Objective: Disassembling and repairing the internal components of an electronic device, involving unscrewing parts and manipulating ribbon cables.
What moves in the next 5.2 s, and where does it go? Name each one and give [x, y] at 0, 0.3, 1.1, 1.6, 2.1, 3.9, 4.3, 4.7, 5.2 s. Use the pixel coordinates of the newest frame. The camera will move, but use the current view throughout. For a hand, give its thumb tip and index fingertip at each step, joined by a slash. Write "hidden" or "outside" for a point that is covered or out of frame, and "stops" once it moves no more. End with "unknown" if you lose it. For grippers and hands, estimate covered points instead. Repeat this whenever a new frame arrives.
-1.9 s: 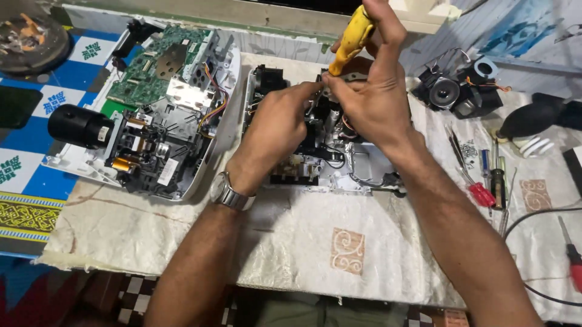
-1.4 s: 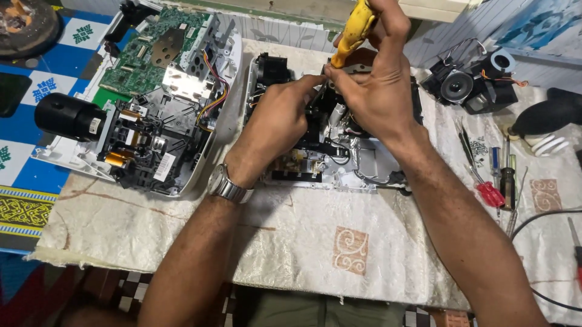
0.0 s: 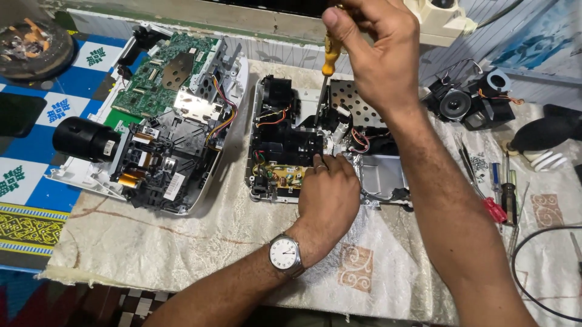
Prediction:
yellow-handled screwdriver: [328, 69] [334, 70] [333, 70] [333, 66] [336, 69] outside outside outside [423, 101]
left hand: [347, 182]/[337, 155] [347, 184]/[338, 154] [345, 174]/[338, 158] [344, 174]/[338, 160] [344, 175]/[339, 162] [448, 181]/[436, 182] [493, 170]/[484, 175] [481, 161]/[480, 166] [404, 203]/[397, 198]
right hand: [327, 10]/[326, 13] [338, 9]/outside [335, 13]/[347, 10] [352, 10]/[345, 8] [331, 19]/outside outside outside outside [518, 32]/[550, 7]

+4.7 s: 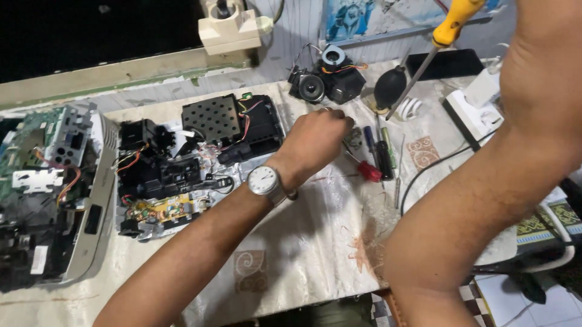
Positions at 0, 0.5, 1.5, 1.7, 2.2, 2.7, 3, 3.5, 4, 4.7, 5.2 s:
yellow-handled screwdriver: [442, 39] [111, 129] [86, 121] [88, 120] [95, 119] [107, 116] [102, 116] [108, 117] [101, 112] [100, 114] [104, 118]
left hand: [336, 132]/[340, 137] [253, 200]/[246, 197] [247, 202]/[244, 195] [243, 200]/[242, 195] [243, 199]/[244, 196] stops
right hand: [548, 1]/outside [105, 60]/[119, 33] [57, 84]/[65, 64] [60, 85]/[68, 65] [66, 87]/[70, 76] [64, 87]/[102, 85] [81, 90]/[102, 90] [86, 93]/[102, 90] [64, 90]/[94, 79] [66, 83]/[86, 85] [81, 90]/[81, 80]

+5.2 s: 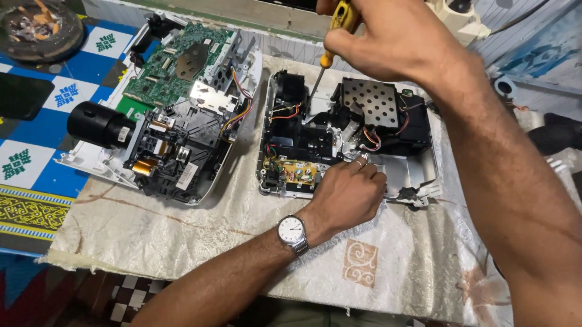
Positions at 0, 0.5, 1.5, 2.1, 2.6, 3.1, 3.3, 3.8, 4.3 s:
yellow-handled screwdriver: [326, 62] [333, 59] [514, 89] outside outside [572, 71] [552, 68] [342, 41] [335, 44]
left hand: [380, 186]/[374, 185] [379, 185]/[374, 186] [396, 154]/[375, 147] [462, 156]/[446, 162] [487, 163]/[481, 168] [487, 182]/[493, 179] [429, 168]/[419, 173] [348, 169]/[335, 148] [340, 170]/[331, 147]
right hand: [333, 26]/[326, 14] [333, 26]/[342, 17] [577, 39]/outside outside unknown

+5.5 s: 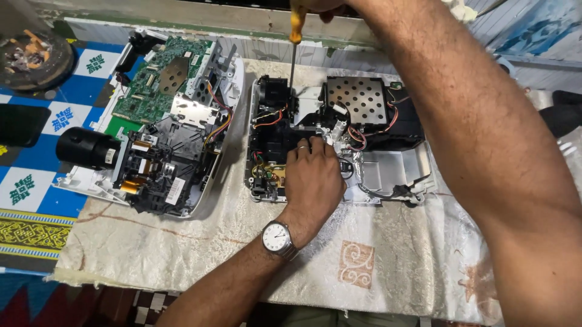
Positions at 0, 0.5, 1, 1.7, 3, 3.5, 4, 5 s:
yellow-handled screwdriver: hidden hidden [295, 31] [301, 31] hidden [431, 67] [493, 113] [428, 146]
left hand: [330, 169]/[323, 151] [334, 168]/[325, 147] [334, 167]/[324, 146] [334, 165]/[324, 146] [335, 140]/[327, 141] [347, 138]/[341, 137] [373, 152]/[365, 154] [407, 182]/[406, 181]

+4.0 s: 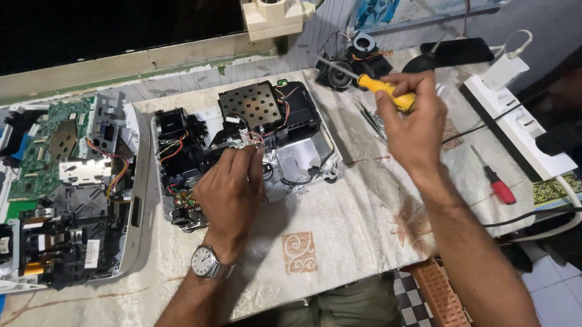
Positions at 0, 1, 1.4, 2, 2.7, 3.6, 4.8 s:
yellow-handled screwdriver: [366, 82] [333, 126] [336, 132] stops
left hand: [261, 150]/[256, 154] [301, 165]/[301, 164] [363, 125]/[358, 132] [351, 124]/[347, 125] [284, 190]/[275, 181] [312, 223]/[307, 211] [312, 226]/[302, 223]
right hand: [381, 91]/[398, 90] [354, 132]/[345, 137] [357, 198]/[345, 198] [384, 173]/[366, 173] [231, 131]/[227, 123] [180, 146]/[155, 108] [341, 120]/[345, 117]

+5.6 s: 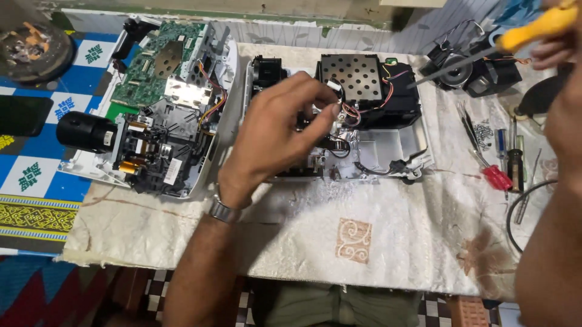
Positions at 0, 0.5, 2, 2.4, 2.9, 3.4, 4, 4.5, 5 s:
yellow-handled screwdriver: [507, 42] [303, 90] [293, 103] [299, 105] [293, 103] stops
left hand: [336, 110]/[336, 107] [291, 136]/[294, 132] [300, 131]/[303, 135] [303, 136]/[310, 124] [305, 131]/[304, 114] [305, 130]/[300, 116] [304, 132]/[303, 110] [305, 130]/[301, 120] [308, 134]/[295, 119]
right hand: [573, 55]/[544, 10] [287, 47]/[311, 8] [293, 83]/[281, 44] [301, 72]/[281, 46] [276, 77]/[275, 40] [277, 67]/[265, 27] [269, 76]/[267, 42] [279, 68]/[258, 29] [273, 82]/[283, 31]

